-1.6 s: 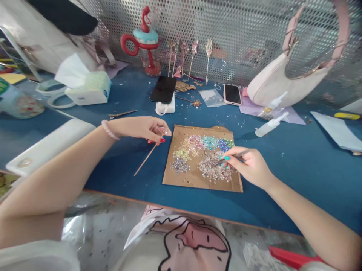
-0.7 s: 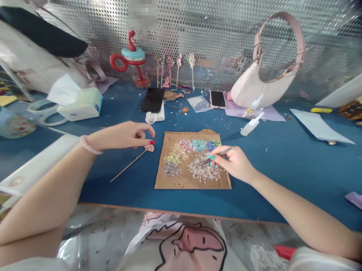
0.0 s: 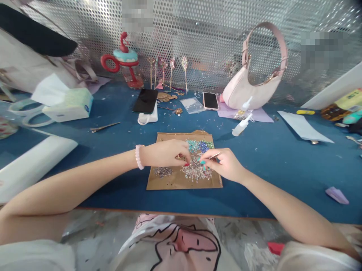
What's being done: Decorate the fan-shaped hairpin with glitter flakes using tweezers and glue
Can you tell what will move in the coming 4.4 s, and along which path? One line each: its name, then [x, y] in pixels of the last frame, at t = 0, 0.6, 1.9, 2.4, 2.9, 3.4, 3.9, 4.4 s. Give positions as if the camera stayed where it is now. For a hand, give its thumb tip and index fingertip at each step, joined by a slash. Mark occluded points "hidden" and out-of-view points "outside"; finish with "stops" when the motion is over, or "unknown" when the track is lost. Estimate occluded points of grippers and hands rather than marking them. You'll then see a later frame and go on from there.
metal tweezers: [210, 158] [210, 158] [212, 158] [213, 157] [215, 164] [212, 170] [211, 171] hidden
right hand: [203, 160]/[199, 162] [202, 161]/[200, 163] [205, 159]/[204, 161] [206, 158]/[205, 160] [204, 164]/[204, 164] [203, 170]/[203, 167] stops

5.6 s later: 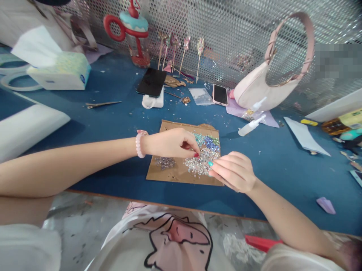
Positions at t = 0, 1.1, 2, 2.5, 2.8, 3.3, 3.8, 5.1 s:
right hand: [211, 170]/[210, 168] [210, 171]/[208, 173] [207, 175]/[203, 175] [207, 175]/[203, 174] [209, 175]/[205, 175] [210, 173]/[205, 173] [208, 172]/[204, 171] [207, 173]/[202, 170]

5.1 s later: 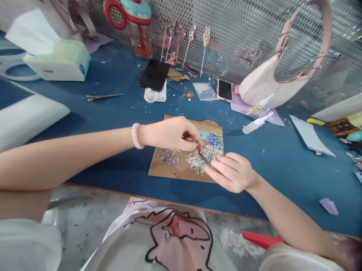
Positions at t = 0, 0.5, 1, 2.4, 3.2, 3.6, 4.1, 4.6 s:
metal tweezers: [206, 160] [206, 161] [209, 166] [207, 167] [205, 165] [205, 165] [204, 163] [200, 166]
left hand: [195, 145]/[197, 150] [196, 146]/[198, 150] [200, 150]/[204, 155] [194, 150]/[200, 156] [193, 148]/[198, 154] [195, 147]/[198, 153] [195, 147]/[197, 153] [188, 150]/[192, 159]
right hand: [210, 171]/[205, 168] [209, 170]/[205, 168] [212, 174]/[208, 175] [208, 175]/[204, 173] [207, 173]/[203, 170] [207, 173]/[202, 170] [206, 173]/[202, 170] [204, 175]/[199, 173]

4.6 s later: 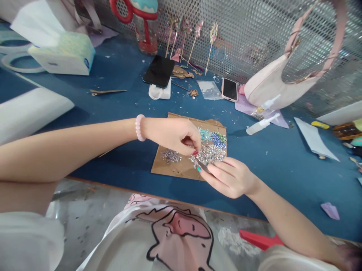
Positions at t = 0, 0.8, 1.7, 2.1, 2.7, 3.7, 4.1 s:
metal tweezers: [203, 166] [217, 161] [214, 156] [213, 155] [215, 156] [221, 158] [216, 156]
left hand: [192, 149]/[196, 158] [200, 133]/[192, 141] [202, 143]/[204, 149] [201, 143]/[205, 150] [200, 145]/[201, 150] [202, 140]/[205, 147] [201, 146]/[201, 152]
right hand: [207, 175]/[202, 172] [218, 168]/[212, 168] [221, 166]/[214, 165] [221, 166]/[214, 165] [221, 168]/[214, 167] [224, 165]/[217, 160] [223, 166]/[216, 163]

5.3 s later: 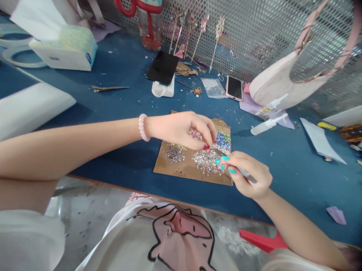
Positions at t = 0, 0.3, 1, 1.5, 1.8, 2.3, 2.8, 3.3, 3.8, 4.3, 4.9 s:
metal tweezers: [231, 162] [233, 162] [236, 160] [238, 159] [239, 159] [239, 160] [240, 161] [241, 161] [234, 163] [231, 158] [230, 160]
left hand: [204, 145]/[211, 153] [204, 145]/[211, 152] [208, 141]/[210, 147] [214, 140]/[213, 146] [214, 141]/[214, 147] [214, 139]/[214, 147] [213, 143]/[214, 148] [211, 137]/[210, 144] [208, 125]/[216, 122] [211, 141]/[219, 148] [205, 143]/[215, 151]
right hand: [230, 167]/[226, 160] [230, 166]/[227, 156] [231, 163]/[227, 153] [232, 163]/[230, 151] [233, 163]/[231, 151] [234, 163]/[232, 151] [235, 166]/[235, 153] [236, 166]/[236, 154] [232, 168]/[227, 160] stops

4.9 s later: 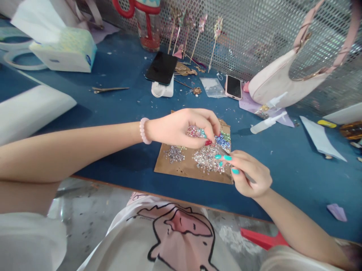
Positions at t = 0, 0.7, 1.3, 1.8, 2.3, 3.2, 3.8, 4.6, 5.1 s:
metal tweezers: [230, 158] [229, 158] [229, 159] [226, 164] [218, 161] [216, 161] [215, 161] [215, 162] [218, 165]
left hand: [204, 142]/[215, 149] [206, 144]/[212, 151] [206, 142]/[213, 149] [209, 124]/[202, 131] [204, 137]/[213, 147] [206, 144]/[214, 154] [207, 147]/[213, 156] [206, 138]/[214, 147] [204, 145]/[208, 152]
right hand: [232, 168]/[228, 160] [232, 170]/[229, 159] [232, 170]/[230, 160] [225, 171]/[217, 170] [223, 172]/[215, 171] [225, 174]/[215, 173] [224, 175]/[215, 175] [223, 174]/[214, 174] [220, 171]/[212, 172]

